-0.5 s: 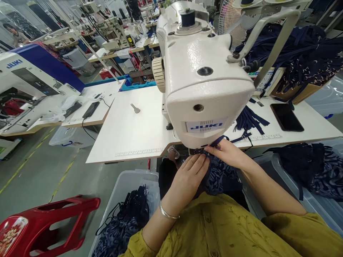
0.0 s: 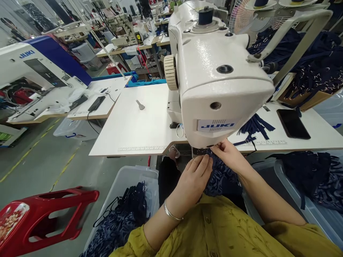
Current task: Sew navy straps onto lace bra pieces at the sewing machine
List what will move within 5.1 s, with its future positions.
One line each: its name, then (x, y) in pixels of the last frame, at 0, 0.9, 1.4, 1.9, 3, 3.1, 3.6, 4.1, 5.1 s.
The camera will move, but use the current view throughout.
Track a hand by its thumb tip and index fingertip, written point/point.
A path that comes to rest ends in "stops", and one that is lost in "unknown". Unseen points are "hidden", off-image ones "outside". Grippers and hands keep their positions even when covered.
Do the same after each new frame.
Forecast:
navy patterned lace bra piece: (221, 178) (223, 177) (224, 176) (223, 176) (222, 177) (222, 177) (223, 176) (217, 176) (210, 183)
left hand: (207, 172)/(214, 160) (210, 166)/(210, 154) (211, 165)/(209, 152) (212, 164)/(208, 152) (213, 165)/(210, 153) (213, 164)/(209, 152) (213, 165)/(210, 152) (204, 166)/(197, 153) (147, 167)/(141, 161)
right hand: (209, 145)/(210, 143) (205, 140)/(200, 130) (205, 138)/(200, 130) (204, 139)/(200, 130) (206, 138)/(200, 129) (206, 137)/(200, 128) (206, 136)/(200, 127) (202, 137)/(197, 128) outside/(336, 138)

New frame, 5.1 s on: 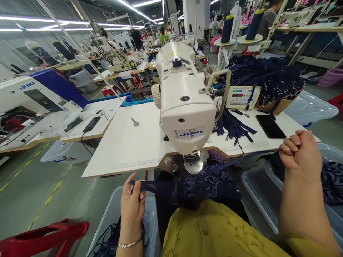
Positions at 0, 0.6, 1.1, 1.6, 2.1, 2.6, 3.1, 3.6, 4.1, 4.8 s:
navy patterned lace bra piece: (201, 187) (207, 190) (207, 190) (208, 193) (208, 193) (208, 192) (206, 191) stops
left hand: (142, 180)/(137, 175) (198, 179)/(197, 170) (195, 179)/(197, 170) (194, 180)/(196, 180) (196, 183)/(201, 181) (202, 189)/(204, 188) (198, 181)/(196, 180) (199, 180)/(192, 182) (200, 183)/(201, 184) (198, 174)/(191, 175)
right hand: (298, 127)/(294, 134) (203, 176)/(203, 174) (203, 174)/(202, 175) (202, 181)/(201, 183) (203, 180)/(202, 183) (205, 177)/(205, 178) (207, 184)/(200, 176) (206, 181)/(201, 178) (205, 182)/(208, 183) (198, 168)/(197, 167)

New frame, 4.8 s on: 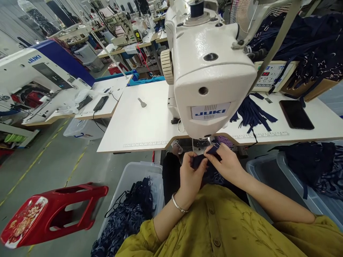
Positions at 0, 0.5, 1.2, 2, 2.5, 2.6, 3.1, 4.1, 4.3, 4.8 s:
navy patterned lace bra piece: (213, 173) (215, 168) (217, 169) (220, 168) (221, 168) (220, 167) (222, 168) (222, 167) (204, 174) (215, 169)
left hand: (206, 159)/(198, 159) (202, 162)/(209, 154) (208, 164)/(212, 152) (208, 155)/(208, 144) (208, 155)/(208, 143) (209, 155)/(208, 143) (208, 154)/(205, 144) (196, 161)/(201, 158) (159, 166)/(163, 166) (197, 173)/(199, 169)
right hand: (206, 153)/(205, 152) (206, 145)/(207, 138) (209, 140)/(208, 137) (205, 131)/(202, 130) (204, 130)/(201, 127) stops

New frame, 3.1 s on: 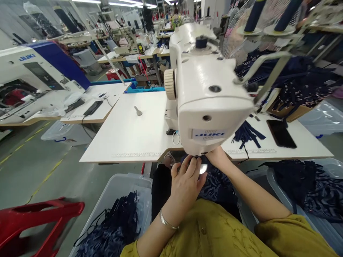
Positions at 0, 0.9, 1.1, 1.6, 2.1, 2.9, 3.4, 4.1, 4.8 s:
navy patterned lace bra piece: (217, 187) (218, 186) (198, 192) (210, 187) (208, 182) (203, 191) (212, 181) stops
left hand: (203, 171)/(201, 160) (191, 178)/(196, 175) (150, 182)/(155, 182) (191, 190)/(193, 186) (198, 191)/(195, 192) (194, 176)/(192, 176) (196, 175)/(206, 166) (196, 170)/(201, 159) (195, 170)/(200, 159)

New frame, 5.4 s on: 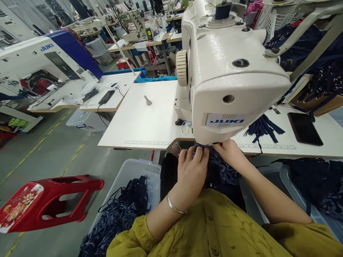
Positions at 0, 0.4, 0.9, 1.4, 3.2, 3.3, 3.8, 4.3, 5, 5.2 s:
navy patterned lace bra piece: (221, 171) (224, 172) (219, 171) (219, 168) (222, 163) (217, 162) (222, 186) (225, 180) (230, 174) (220, 177)
short navy strap: hidden hidden hidden hidden hidden hidden hidden (260, 135) (264, 143) (235, 146)
left hand: (204, 159)/(208, 149) (214, 166)/(211, 150) (206, 168)/(212, 154) (208, 167)/(212, 151) (204, 166)/(213, 150) (204, 166)/(212, 151) (218, 211)/(214, 170) (207, 161)/(209, 161) (215, 165)/(214, 157) (210, 165)/(215, 159)

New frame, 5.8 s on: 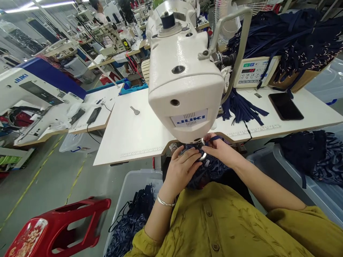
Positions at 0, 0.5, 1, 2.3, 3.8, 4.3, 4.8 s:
navy patterned lace bra piece: (209, 170) (208, 170) (208, 169) (214, 164) stops
short navy strap: (214, 139) (214, 140) (215, 140) (206, 142) hidden hidden hidden
left hand: (200, 162)/(203, 155) (199, 163)/(204, 156) (199, 163)/(204, 155) (202, 161)/(204, 152) (204, 156)/(201, 145) (204, 157)/(200, 146) (205, 160)/(199, 147)
right hand: (202, 147)/(203, 141) (203, 145)/(204, 143) (203, 145)/(205, 143) (204, 136)/(200, 134) (194, 133)/(190, 126) (194, 136)/(191, 125) (195, 135)/(192, 129)

